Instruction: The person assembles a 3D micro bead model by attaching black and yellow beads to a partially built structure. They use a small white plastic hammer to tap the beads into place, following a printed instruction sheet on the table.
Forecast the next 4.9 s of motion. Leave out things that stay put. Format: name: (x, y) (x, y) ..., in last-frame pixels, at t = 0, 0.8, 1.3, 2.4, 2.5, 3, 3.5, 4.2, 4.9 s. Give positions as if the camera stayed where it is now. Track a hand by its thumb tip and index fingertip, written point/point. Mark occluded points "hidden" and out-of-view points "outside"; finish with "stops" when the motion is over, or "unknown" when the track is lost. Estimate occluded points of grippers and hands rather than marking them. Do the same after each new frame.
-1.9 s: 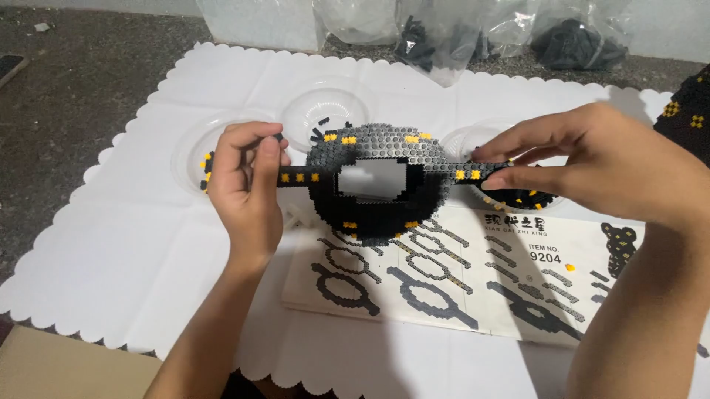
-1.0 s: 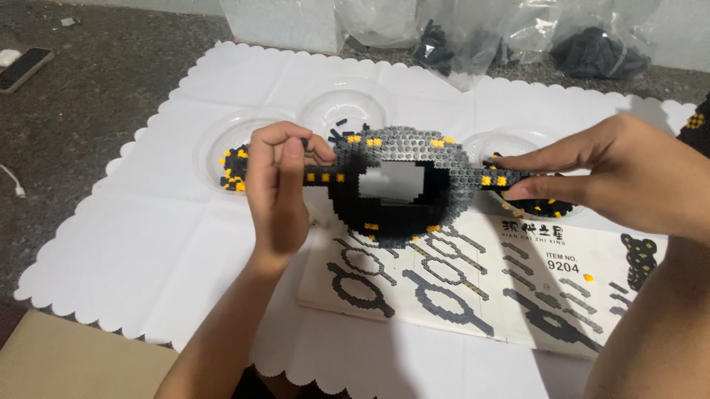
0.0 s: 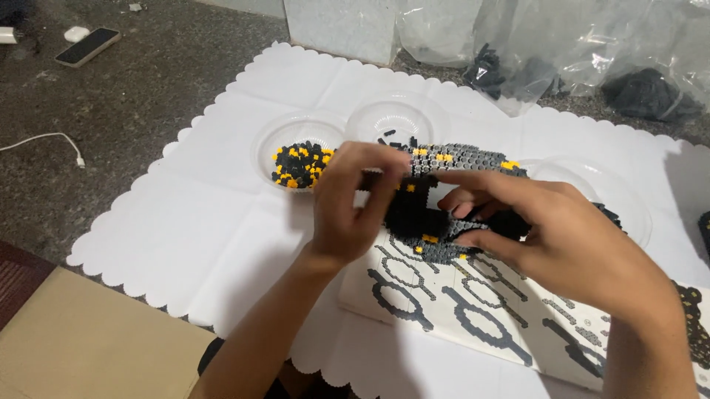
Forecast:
black and yellow ring-shaped bead model: (455, 202) (455, 205) (466, 206) (468, 207) (468, 207) (465, 209) (462, 208) (516, 205) (510, 200)
left hand: (393, 166)/(403, 169) (425, 205)/(437, 206) (426, 202)/(435, 205) (428, 203)/(436, 204) (427, 203)/(434, 204) (415, 189)/(416, 183) (329, 155)/(364, 164) (380, 138)/(403, 149) (377, 116)/(411, 128)
right hand: (461, 237)/(435, 180) (473, 218)/(444, 173) (539, 184)/(494, 165) (565, 203)/(499, 193) (582, 213)/(500, 194) (565, 234)/(554, 166) (522, 246)/(550, 194) (592, 242)/(614, 221) (591, 217)/(606, 195)

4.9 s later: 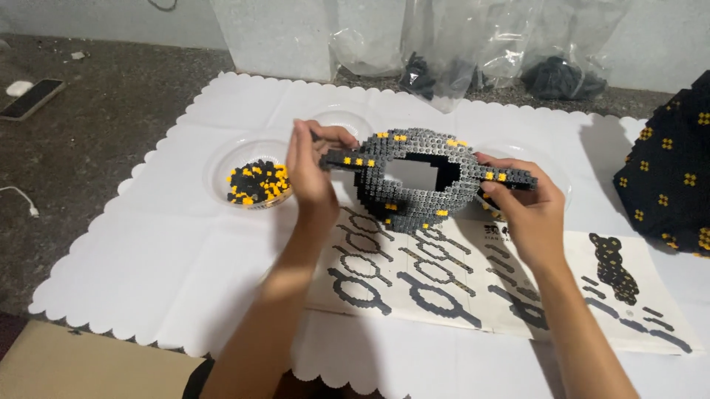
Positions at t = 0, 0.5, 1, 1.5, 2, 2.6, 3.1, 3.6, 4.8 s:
black and yellow ring-shaped bead model: (416, 178) (413, 179) (417, 174) (414, 175) (409, 164) (416, 168) (417, 171) (418, 170) (410, 172)
left hand: (295, 124)/(327, 131) (314, 204)/(320, 207) (426, 206)/(423, 178) (446, 190)/(426, 189) (441, 185)/(428, 188) (438, 188)/(429, 186) (433, 193)/(429, 190) (431, 190)/(440, 192) (454, 201)/(443, 170)
right hand: (481, 183)/(489, 163) (473, 189)/(482, 165) (482, 199)/(504, 144) (458, 199)/(449, 118) (452, 190)/(431, 127) (471, 189)/(461, 106) (454, 180)/(443, 136) (456, 182)/(448, 130) (473, 197)/(445, 144)

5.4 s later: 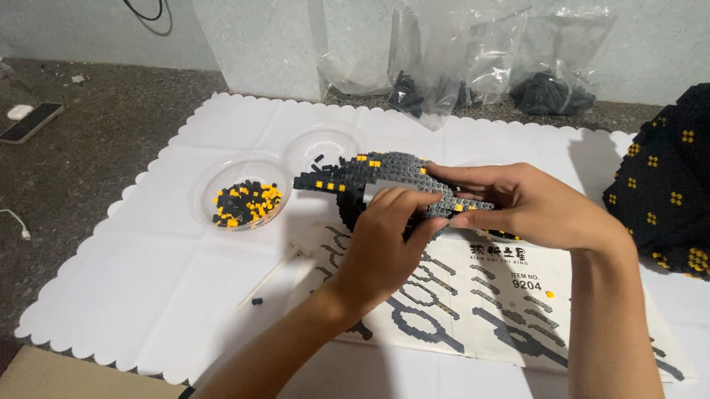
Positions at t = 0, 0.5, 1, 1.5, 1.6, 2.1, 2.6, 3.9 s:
left hand: (443, 219)/(438, 200) (442, 222)/(440, 196) (432, 223)/(443, 201) (437, 227)/(431, 202) (440, 231)/(430, 205) (347, 278)/(356, 271) (319, 248)/(320, 243) (314, 215)/(299, 185)
right hand: (456, 222)/(427, 174) (458, 225)/(428, 172) (460, 226)/(429, 170) (449, 218)/(426, 181) (450, 218)/(430, 182) (471, 196)/(438, 166) (477, 202)/(448, 171) (480, 209)/(472, 190)

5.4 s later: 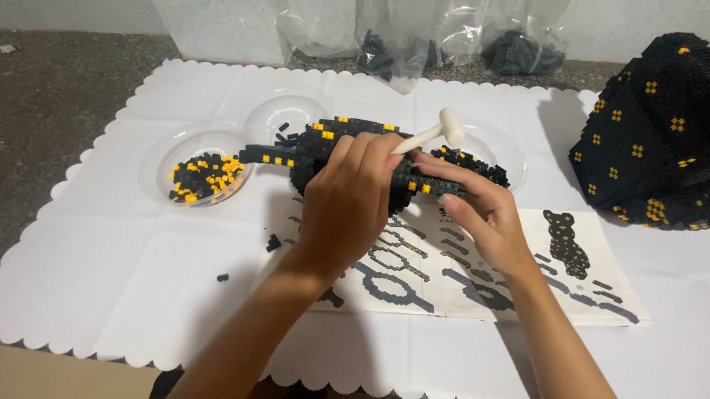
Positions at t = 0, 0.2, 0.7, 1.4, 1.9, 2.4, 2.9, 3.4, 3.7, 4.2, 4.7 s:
black and yellow ring-shaped bead model: (349, 166) (350, 164) (347, 160) (346, 163) (352, 163) (361, 162) stops
small white plastic hammer: (430, 134) (431, 133) (419, 138) (417, 144) (395, 134) (313, 99) (359, 157) stops
left hand: (394, 154)/(400, 144) (395, 152)/(402, 143) (385, 156)/(396, 148) (385, 163)/(396, 148) (368, 162)/(375, 143) (290, 127)/(297, 105) (337, 169)/(344, 161) stops
right hand: (442, 197)/(421, 168) (442, 195)/(427, 163) (440, 251)/(438, 251) (433, 312)/(425, 298) (428, 192)/(436, 152) (434, 181)/(435, 154) (448, 183)/(442, 151) (462, 184)/(445, 151) (466, 185)/(445, 151) (467, 189)/(443, 152) (473, 191)/(445, 154)

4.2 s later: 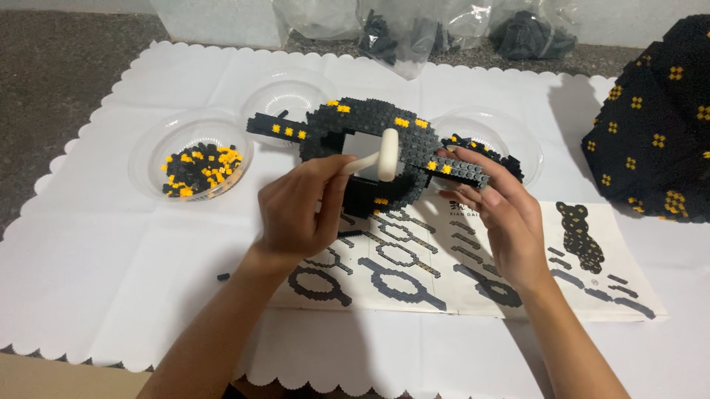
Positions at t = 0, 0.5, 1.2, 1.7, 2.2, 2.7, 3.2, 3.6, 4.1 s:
small white plastic hammer: (373, 160) (372, 160) (376, 166) (379, 169) (385, 174) (386, 176) (387, 178) (392, 183) (395, 186)
left hand: (343, 171)/(355, 161) (343, 174)/(356, 159) (346, 179)/(359, 167) (348, 180)/(362, 168) (356, 186)/(368, 173) (355, 188)/(368, 175) (356, 188)/(368, 176) (359, 190)/(373, 179) (363, 194)/(375, 184)
right hand: (486, 191)/(457, 148) (492, 193)/(459, 151) (492, 194)/(463, 146) (499, 188)/(464, 149) (484, 178)/(463, 152) (484, 178)/(463, 154) (483, 179)/(464, 156) (481, 178)/(464, 156) (475, 176)/(465, 159)

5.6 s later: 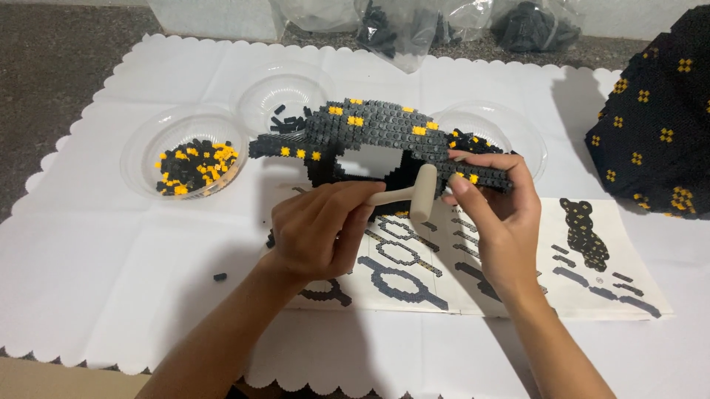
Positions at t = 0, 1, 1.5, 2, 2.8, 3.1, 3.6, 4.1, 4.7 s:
small white plastic hammer: (404, 195) (406, 197) (402, 197) (391, 193) (206, 173) (216, 230) (196, 240) stops
small black bead cluster: (271, 239) (271, 239) (271, 239) (271, 239) (271, 239) (271, 239) (284, 251) (421, 269) (416, 252)
left hand: (369, 202)/(381, 190) (371, 206)/(383, 194) (369, 204)/(382, 190) (357, 200)/(372, 188) (183, 196)/(191, 184) (192, 244)/(200, 225) (288, 264)/(289, 254) (435, 284)/(409, 239) (426, 260)/(420, 233)
right hand: (455, 181)/(467, 164) (454, 175)/(468, 163) (443, 176)/(465, 165) (444, 175)/(461, 164) (440, 171)/(465, 168) (440, 175)/(466, 170) (436, 179)/(460, 172) (436, 178)/(463, 170) (441, 174)/(462, 168)

